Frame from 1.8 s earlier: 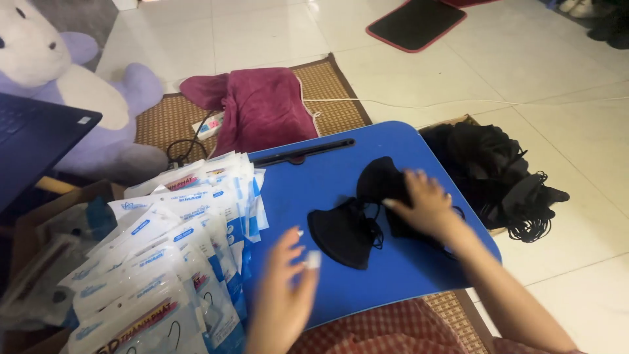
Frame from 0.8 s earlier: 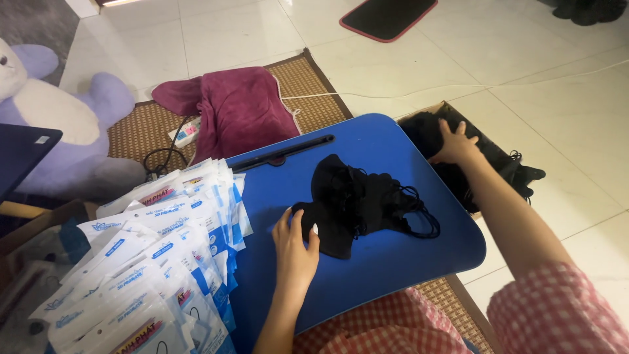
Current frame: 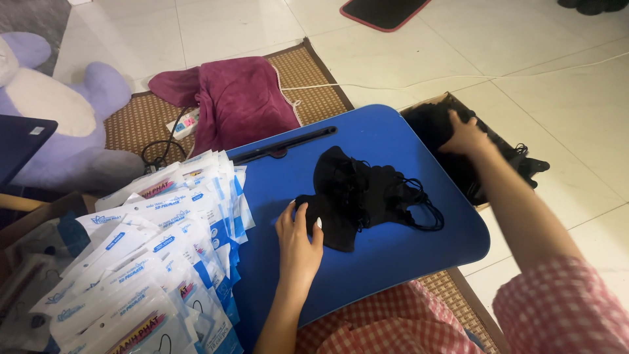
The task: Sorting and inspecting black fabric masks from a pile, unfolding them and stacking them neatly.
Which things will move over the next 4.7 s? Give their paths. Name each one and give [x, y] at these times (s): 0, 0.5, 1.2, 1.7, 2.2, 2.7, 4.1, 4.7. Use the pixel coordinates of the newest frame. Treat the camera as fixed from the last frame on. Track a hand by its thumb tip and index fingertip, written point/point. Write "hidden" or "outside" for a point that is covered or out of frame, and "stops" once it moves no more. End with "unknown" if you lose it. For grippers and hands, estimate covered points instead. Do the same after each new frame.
bunch of black fabric masks: [454, 120] [451, 122] [475, 70] [382, 128] [351, 176] [363, 173] stops
stack of folded black masks: [329, 221] [329, 221] [329, 221] [329, 221] [329, 221] [329, 221] [311, 221] [259, 203]
left hand: [316, 225]/[305, 206] [316, 225]/[305, 205] [317, 221]/[306, 202] [326, 226]/[302, 205] [288, 208]/[279, 188] [291, 208]/[281, 191] [307, 215]/[294, 216] [239, 202]/[240, 197]
right hand: [435, 153]/[453, 113] [431, 160]/[457, 113] [493, 98]/[498, 42] [410, 165]/[397, 114] [386, 169]/[378, 141] [513, 223]/[541, 208] [471, 132]/[470, 121] [333, 167]/[329, 158]

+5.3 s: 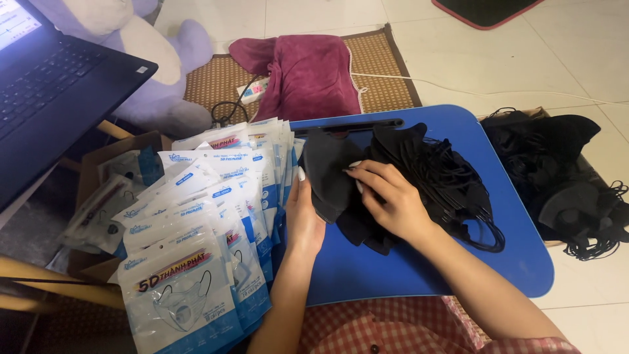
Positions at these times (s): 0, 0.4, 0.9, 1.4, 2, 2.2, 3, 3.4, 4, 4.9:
stack of folded black masks: [324, 177] [315, 176] [308, 165] [289, 165] stops
black fabric mask: hidden hidden hidden hidden hidden hidden [358, 202] [358, 202] [355, 199] [371, 172]
left hand: [304, 171]/[307, 159] [289, 171]/[293, 158] [307, 172]/[301, 159] [285, 171]/[283, 164] [288, 171]/[285, 162] stops
right hand: [362, 182]/[350, 173] [369, 179]/[360, 169] [376, 171]/[372, 152] [348, 247]/[344, 200] [354, 236]/[341, 208] [371, 242]/[342, 206] [365, 241]/[340, 214] [363, 229]/[342, 213] [361, 205]/[354, 195] [379, 178]/[380, 169]

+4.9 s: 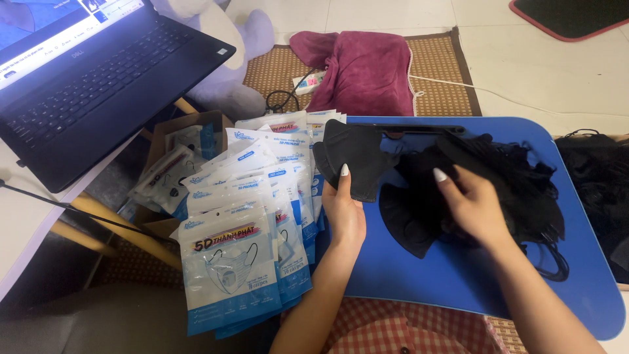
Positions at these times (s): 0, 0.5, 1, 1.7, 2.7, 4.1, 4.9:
stack of folded black masks: [350, 159] [347, 159] [350, 159] [357, 157] [384, 166] [337, 163] [340, 165]
black fabric mask: [425, 177] [418, 186] [413, 190] [427, 160] [401, 162] hidden hidden
black fabric mask: hidden hidden hidden hidden hidden [405, 205] [419, 206]
left hand: [345, 167]/[344, 157] [343, 169]/[341, 157] [343, 169]/[341, 157] [354, 166]/[352, 158] [370, 166]/[381, 160] [331, 171]/[328, 160] [338, 173]/[328, 161]
right hand: [434, 183]/[435, 175] [438, 189]/[446, 206] [432, 190]/[420, 179] [464, 146]/[451, 135] [408, 193]/[389, 193] [404, 228]/[390, 199] [422, 193]/[419, 192]

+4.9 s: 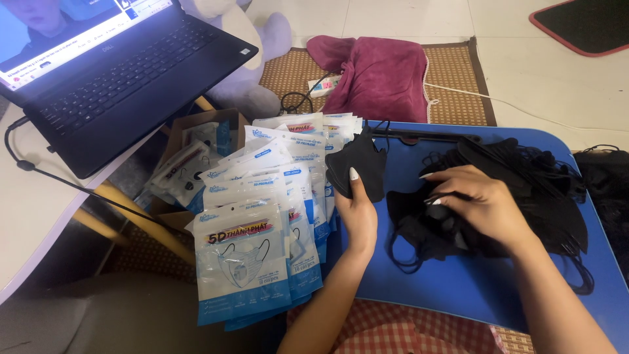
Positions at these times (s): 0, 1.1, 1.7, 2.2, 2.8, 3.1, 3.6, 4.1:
stack of folded black masks: [357, 167] [389, 186] [396, 186] [375, 180] [375, 181] [377, 182] [382, 180] [394, 181]
black fabric mask: [434, 211] [433, 180] [427, 193] [447, 174] [428, 171] [427, 169] [463, 186] [430, 199]
left hand: [354, 175]/[345, 162] [395, 168]/[398, 165] [402, 180]/[411, 188] [363, 172]/[361, 165] [365, 172]/[365, 167] [366, 172]/[368, 166] [371, 171]/[367, 163] [397, 174]/[402, 185]
right hand: [438, 199]/[435, 198] [466, 163]/[469, 164] [462, 163]/[471, 166] [480, 160]/[498, 143] [465, 187]/[449, 157] [456, 176]/[454, 162] [484, 162]/[482, 168] [445, 179]/[449, 182]

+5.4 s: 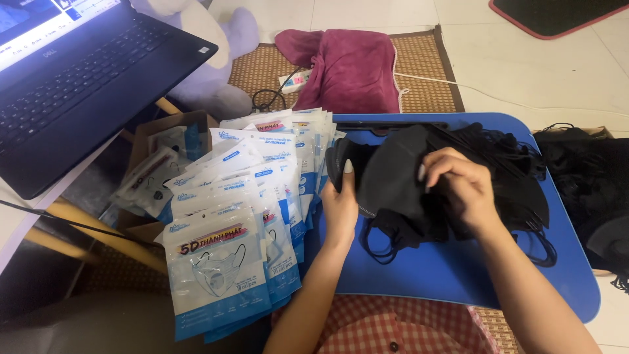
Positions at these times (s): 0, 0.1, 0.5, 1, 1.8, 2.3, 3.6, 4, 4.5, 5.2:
stack of folded black masks: [352, 169] [356, 172] [382, 187] [382, 189] [332, 163] [333, 163] [357, 182] [367, 181] [362, 176] [349, 167]
black fabric mask: [395, 175] [408, 179] [390, 186] hidden hidden hidden hidden hidden hidden hidden
black fabric mask: hidden hidden hidden hidden [388, 207] [402, 208] [388, 167] [392, 169] [398, 187] [354, 165]
left hand: [350, 164]/[357, 165] [352, 165]/[360, 170] [378, 173]/[381, 178] [369, 183]/[364, 165] [330, 170]/[321, 157] [333, 171]/[324, 156] [362, 164]/[355, 160] [363, 170]/[354, 169] [373, 175]/[375, 170] [345, 165]/[346, 161]
right hand: [439, 177]/[424, 185] [446, 176]/[429, 177] [406, 189]/[395, 175] [395, 188]/[393, 148] [389, 220]/[385, 207] [401, 192]/[398, 192] [424, 163]/[426, 145] [428, 168]/[428, 171] [428, 182]/[423, 164] [412, 182]/[408, 153]

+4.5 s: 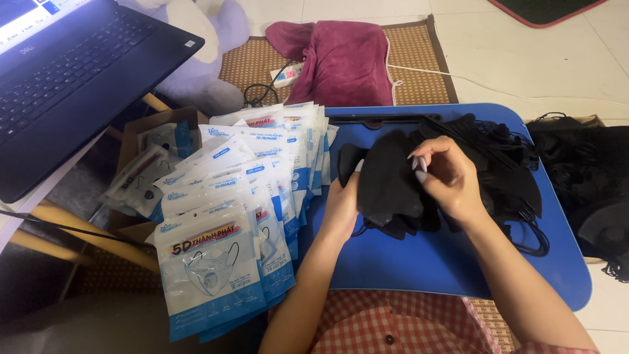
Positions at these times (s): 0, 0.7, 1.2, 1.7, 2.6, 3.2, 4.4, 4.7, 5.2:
stack of folded black masks: [354, 169] [340, 161] [333, 160] [333, 161] [336, 164] [361, 175] [371, 189] [366, 179] [340, 167]
black fabric mask: [390, 180] [345, 158] hidden hidden hidden hidden hidden hidden hidden
black fabric mask: hidden hidden [391, 201] [404, 200] [431, 181] [396, 177] [386, 185] [382, 173] [350, 161]
left hand: [365, 168]/[367, 163] [336, 159]/[337, 155] [323, 161]/[326, 155] [324, 162]/[327, 158] [327, 161]/[328, 157] [366, 167]/[369, 172] [371, 160]/[379, 179] [353, 162]/[356, 166] [325, 156]/[332, 157]
right hand: [420, 174]/[415, 156] [404, 174]/[399, 145] [379, 215]/[373, 201] [393, 199]/[389, 186] [446, 148]/[441, 154] [417, 154]/[408, 151] [388, 167]/[391, 159] [431, 141]/[433, 143] [391, 211]/[385, 180]

